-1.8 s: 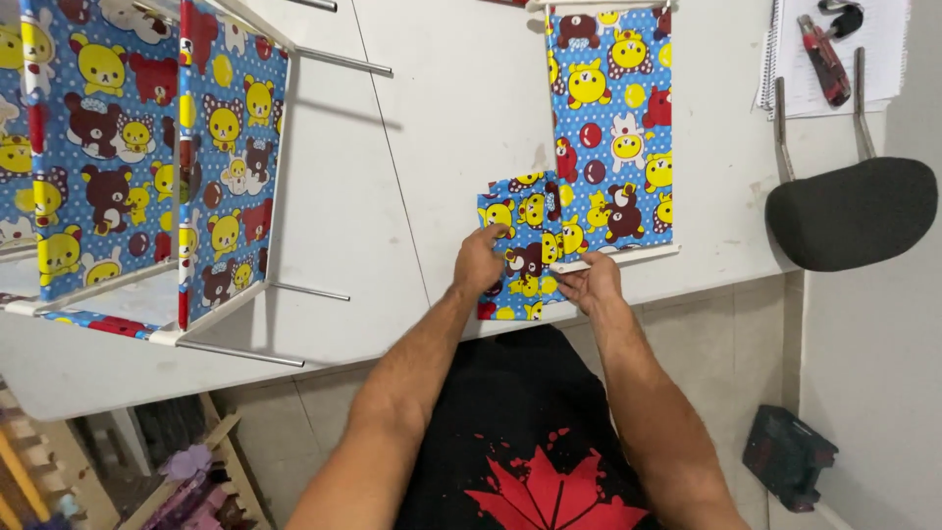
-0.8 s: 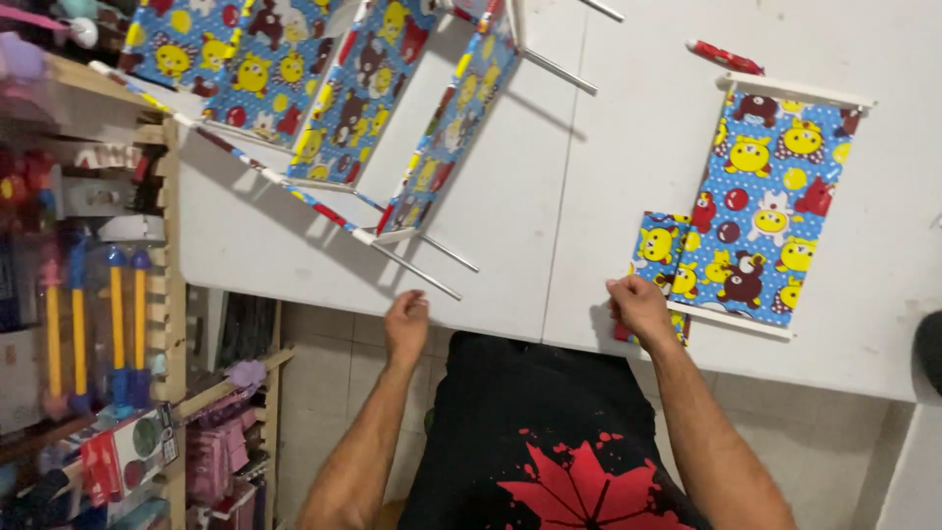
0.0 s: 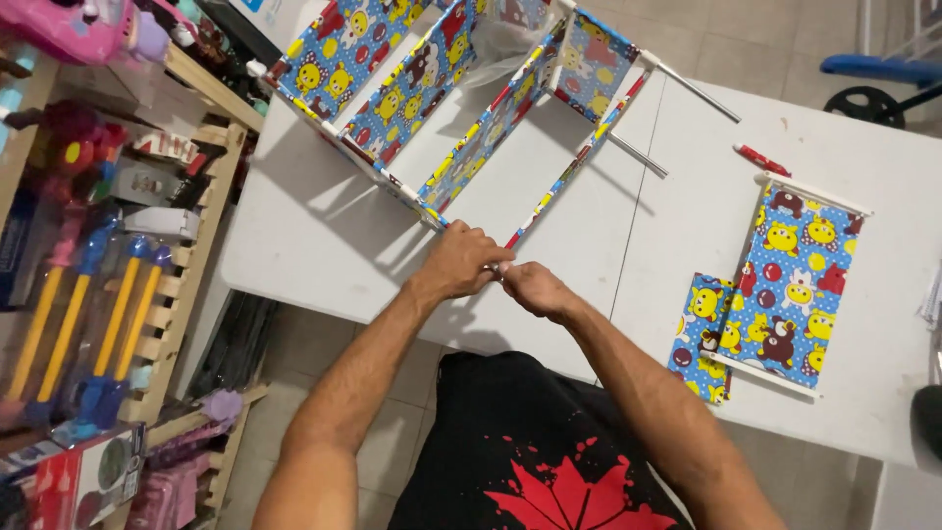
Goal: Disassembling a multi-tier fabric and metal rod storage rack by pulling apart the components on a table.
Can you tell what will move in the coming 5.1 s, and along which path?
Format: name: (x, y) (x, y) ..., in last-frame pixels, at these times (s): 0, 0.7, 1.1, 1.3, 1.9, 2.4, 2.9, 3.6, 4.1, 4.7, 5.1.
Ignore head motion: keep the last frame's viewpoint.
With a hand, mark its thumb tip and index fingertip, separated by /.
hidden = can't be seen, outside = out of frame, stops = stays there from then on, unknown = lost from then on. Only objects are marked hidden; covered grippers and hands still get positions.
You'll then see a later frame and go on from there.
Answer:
cartoon fabric storage rack: (449, 110) (451, 116) (450, 112) (406, 108) (460, 119) (459, 121) (422, 106) (423, 94) (385, 80) (406, 96) (446, 125)
short metal rod: (503, 271) (531, 288) (557, 299) (629, 325) (543, 296) (582, 319) (580, 263) (589, 265) (637, 315) (584, 323) (547, 338)
short metal rod: (509, 289) (509, 289) (509, 289) (509, 289) (521, 288) (550, 302) (559, 278) (569, 273) (627, 317) hidden hidden
short metal rod: (637, 155) (637, 155) (637, 155) (637, 155) (637, 155) (637, 155) (637, 155) (637, 155) (637, 155) (637, 155) (532, 328)
left hand: (496, 277)/(513, 261) (517, 285)/(527, 272) (493, 268)/(502, 260) (464, 257)/(472, 249) (528, 265)/(534, 250) (592, 254)/(600, 222) (562, 284)/(550, 252) (567, 288)/(571, 263) (542, 260)/(544, 229) (584, 203)/(584, 179) (638, 132)/(671, 93)
right hand: (502, 269)/(511, 298) (528, 280)/(539, 310) (558, 301)/(576, 322) (613, 333)/(630, 347) (536, 300)/(539, 300) (555, 301)/(563, 305) (571, 275)/(576, 293) (568, 283)/(574, 308) (631, 317)/(637, 320) (554, 324)/(560, 322) (534, 337)/(548, 337)

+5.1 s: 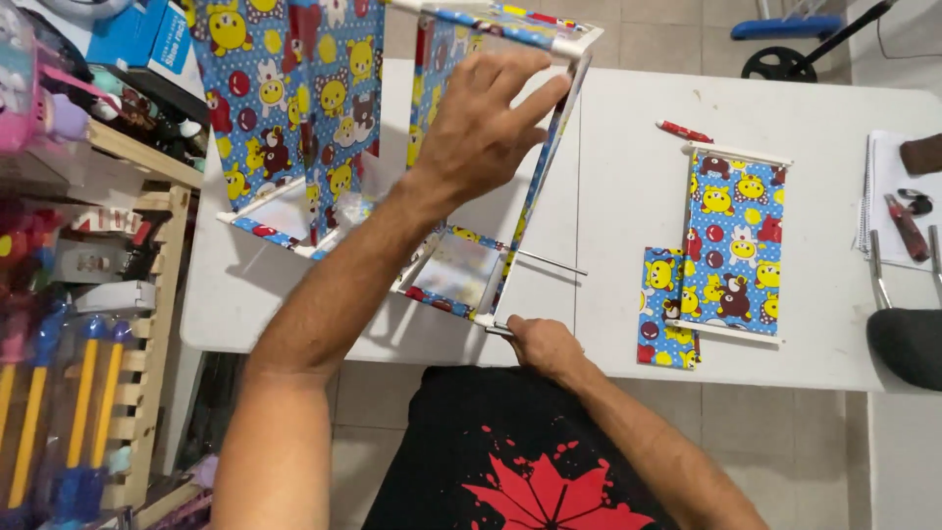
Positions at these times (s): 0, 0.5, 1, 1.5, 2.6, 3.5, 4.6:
cartoon fabric storage rack: (383, 147) (396, 147) (402, 151) (389, 146) (343, 174) (286, 159) (327, 133)
short metal rod: (512, 334) (517, 308) (534, 316) (529, 306) (578, 299) (519, 315) (529, 313)
short metal rod: (503, 327) (499, 295) (501, 302) (498, 285) (568, 287) hidden hidden
short metal rod: (549, 262) (549, 262) (549, 262) (549, 262) (549, 262) (485, 330) (512, 293)
left hand: (540, 124)/(555, 84) (484, 304)/(485, 280) (499, 309)/(484, 293) (501, 301)/(480, 282) (505, 281)/(480, 265) (532, 177)/(523, 143) (511, 292)/(520, 252)
right hand: (502, 335)/(517, 332) (511, 309)/(522, 314) (520, 319)/(525, 316) (525, 307)/(532, 306) (593, 311)/(605, 316) (506, 329)/(516, 351) (542, 298)/(547, 297)

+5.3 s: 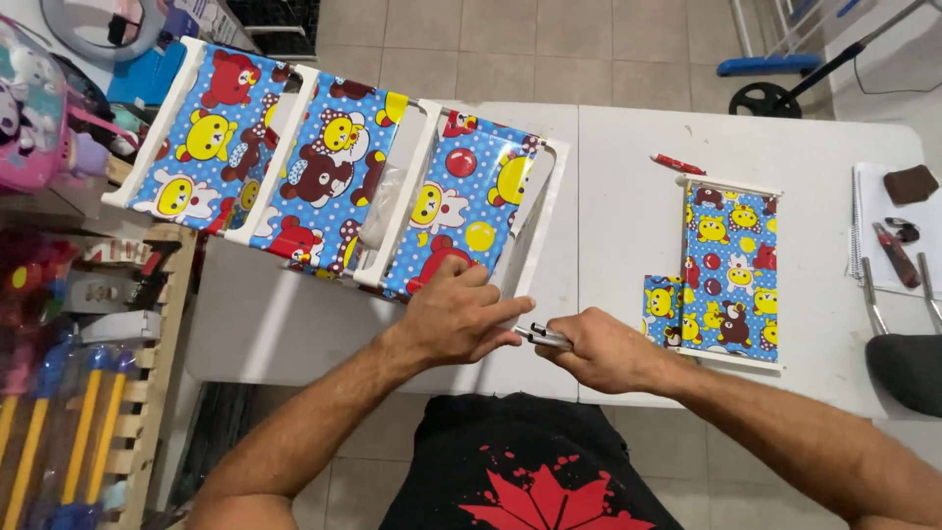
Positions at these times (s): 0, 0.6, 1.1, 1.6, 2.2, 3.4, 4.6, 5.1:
cartoon fabric storage rack: (339, 184) (233, 227) (241, 232) stops
short metal rod: (552, 337) (625, 337) (541, 383) (545, 359) (620, 346) (776, 167) (838, 217) (838, 211)
left hand: (523, 337)/(533, 300) (458, 284)/(462, 264) (535, 365)/(540, 332) (554, 334)/(555, 342) (604, 280)/(608, 296) (631, 325)/(629, 325) (728, 326)/(725, 328) (675, 318)/(680, 317)
right hand: (547, 348)/(567, 355) (601, 325)/(608, 339) (528, 409)/(527, 406) (537, 399)/(545, 431) (611, 378)/(603, 390) (761, 167)/(758, 172) (823, 249)/(846, 245) (654, 306)/(645, 302)

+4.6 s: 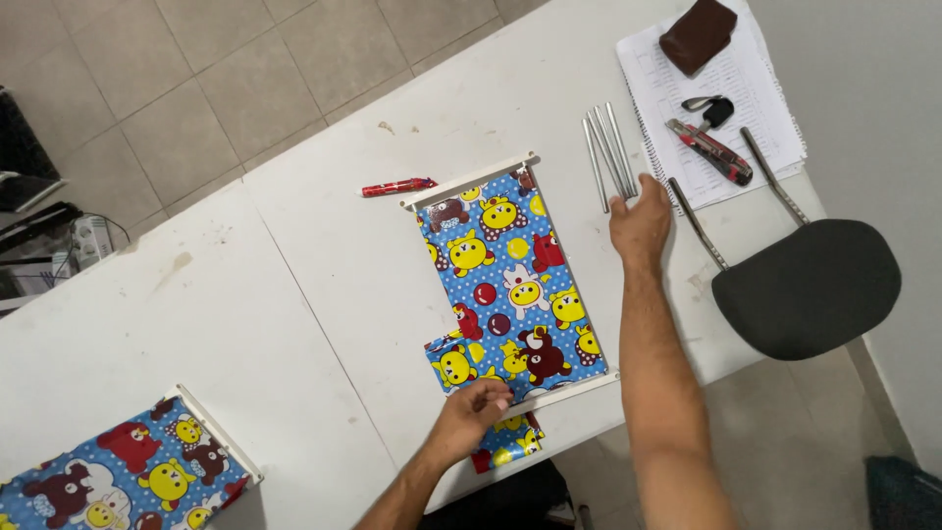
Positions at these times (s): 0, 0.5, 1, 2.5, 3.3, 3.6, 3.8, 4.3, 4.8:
cartoon fabric storage rack: (125, 478) (125, 478) (125, 478) (53, 529) outside outside outside outside outside
short metal rod: (609, 155) (592, 165) stops
fabric shelf panel with white ends: (132, 474) (132, 474) (132, 474) (132, 474) outside outside outside outside outside
left hand: (506, 403)/(513, 394) (405, 476)/(416, 463) outside outside outside outside outside outside outside
right hand: (614, 199)/(640, 177) (405, 436)/(402, 424) outside outside outside outside outside outside outside

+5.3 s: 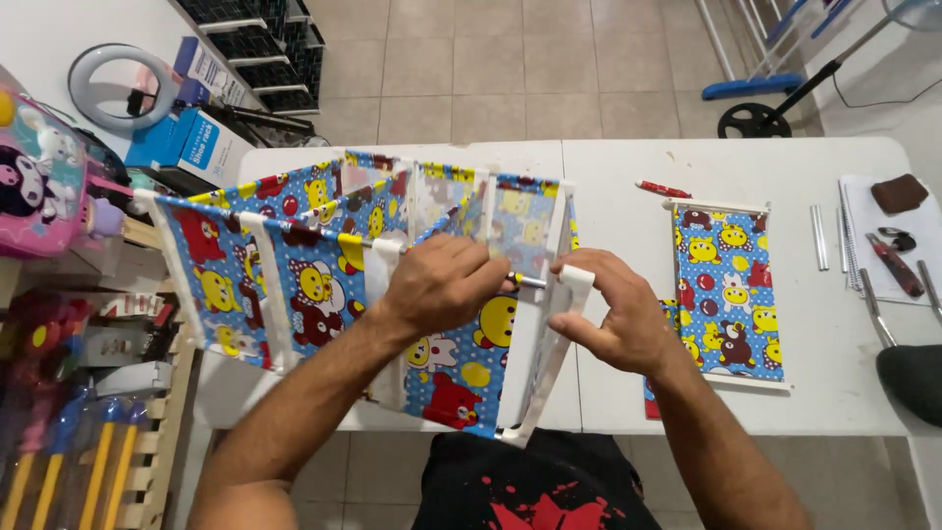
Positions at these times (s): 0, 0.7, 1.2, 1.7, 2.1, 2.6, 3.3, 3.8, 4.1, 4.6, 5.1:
cartoon fabric storage rack: (361, 287) (415, 286) (409, 298) (399, 262) (370, 285) (363, 296) (379, 273) (375, 254) (377, 259) (375, 271) (374, 268)
fabric shelf panel with white ends: (552, 331) (553, 303) (561, 313) (577, 273) (575, 282) (565, 301) (565, 294) (548, 313) (551, 321) (540, 346) (541, 347)
left hand: (517, 280)/(499, 274) (522, 420)/(509, 412) (493, 254)/(489, 234) (551, 245)/(553, 243) (554, 360)/(539, 364) (543, 384)/(536, 376) (522, 378)/(514, 367) (542, 279)/(536, 265) (572, 212)/(553, 219) (570, 230)/(539, 242) (568, 232)/(535, 246)
right hand: (546, 318)/(556, 279) (550, 318)/(574, 296) (553, 350)/(552, 335) (555, 329)/(581, 300) (543, 381)/(562, 358) (526, 402)/(549, 396) (525, 411)/(541, 402) (560, 264)/(569, 239) (568, 219)/(568, 222) (565, 238)/(578, 254) (566, 241)/(568, 251)

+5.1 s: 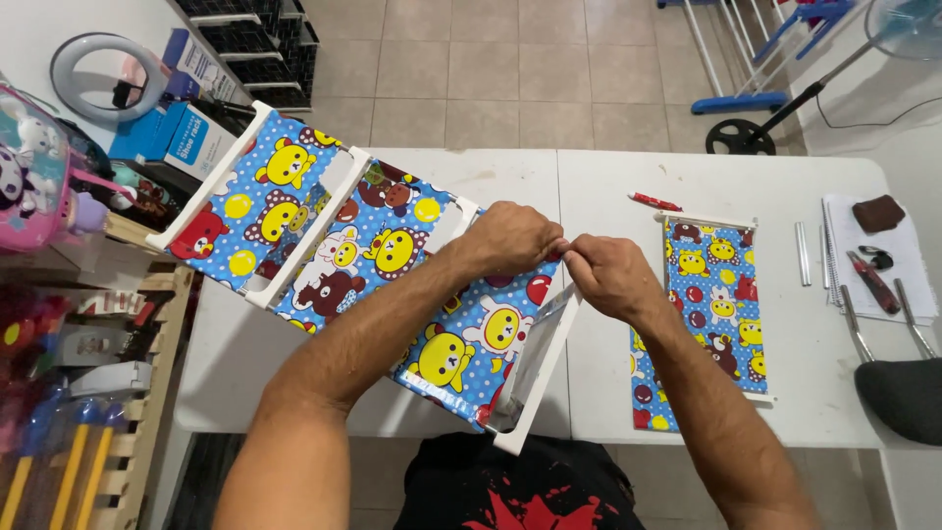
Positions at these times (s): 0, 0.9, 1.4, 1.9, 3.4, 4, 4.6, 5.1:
cartoon fabric storage rack: (371, 272) (340, 301) (331, 293) (304, 270) (333, 272) (333, 272) (333, 272) (337, 248)
fabric shelf panel with white ends: (539, 356) (511, 399) (528, 396) (553, 401) (720, 316) (711, 295) (719, 300) (719, 300)
left hand: (569, 242)/(535, 254) (548, 302)/(531, 306) (555, 299)/(514, 294) (515, 239)/(503, 204) (638, 358)/(624, 335) (596, 403)/(588, 391) (452, 406)/(460, 395) (389, 288)/(389, 266)
right hand: (566, 251)/(568, 261) (546, 296)/(539, 329) (558, 300)/(559, 323) (663, 344)/(616, 362) (739, 394)/(733, 393) (741, 353)/(759, 352) (531, 375)/(520, 372) (514, 263)/(459, 273)

